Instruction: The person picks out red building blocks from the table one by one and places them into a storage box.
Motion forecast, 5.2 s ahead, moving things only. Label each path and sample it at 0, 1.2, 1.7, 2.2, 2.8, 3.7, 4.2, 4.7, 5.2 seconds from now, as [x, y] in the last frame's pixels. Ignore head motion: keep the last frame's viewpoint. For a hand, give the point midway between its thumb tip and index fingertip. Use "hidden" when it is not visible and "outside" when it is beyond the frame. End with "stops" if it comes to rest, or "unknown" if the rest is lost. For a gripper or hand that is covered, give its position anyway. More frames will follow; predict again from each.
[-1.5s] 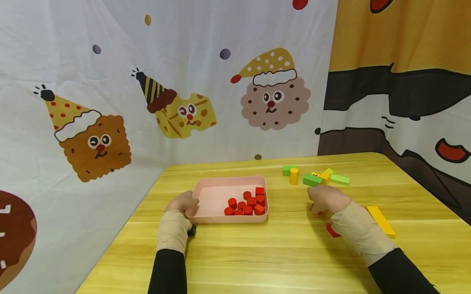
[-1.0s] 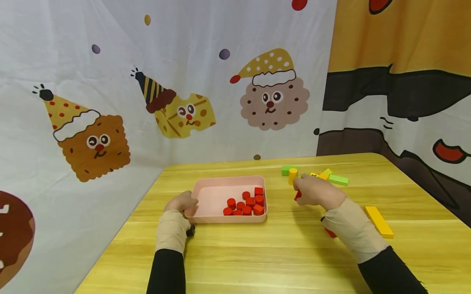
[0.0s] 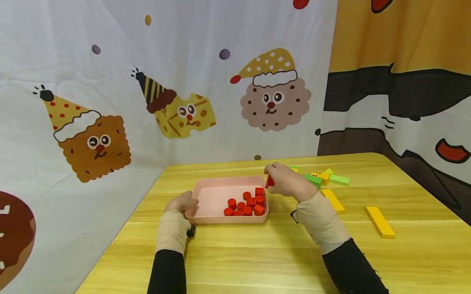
red triangular block: [270, 181] [225, 198] [217, 209] stops
right hand: [268, 183] [224, 202] [216, 214] unknown

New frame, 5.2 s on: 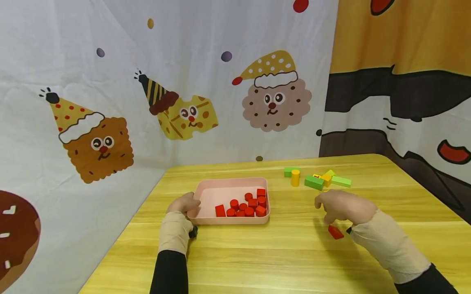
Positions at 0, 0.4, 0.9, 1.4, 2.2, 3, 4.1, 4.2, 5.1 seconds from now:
red triangular block: [336, 232] [338, 234] [325, 224] [323, 221] [317, 216] [301, 209] [256, 205] [256, 202] [239, 186]
right hand: [322, 219] [333, 231] [332, 227] [329, 222] [321, 218] [299, 212] [254, 209] [253, 206] [235, 191]

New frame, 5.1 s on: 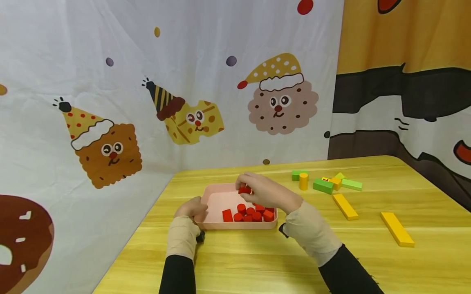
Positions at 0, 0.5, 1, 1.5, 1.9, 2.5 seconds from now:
red triangular block: [245, 190] [248, 178] [253, 177] [247, 189] [245, 196] hidden
right hand: [241, 195] [243, 183] [248, 181] [246, 192] [246, 200] unknown

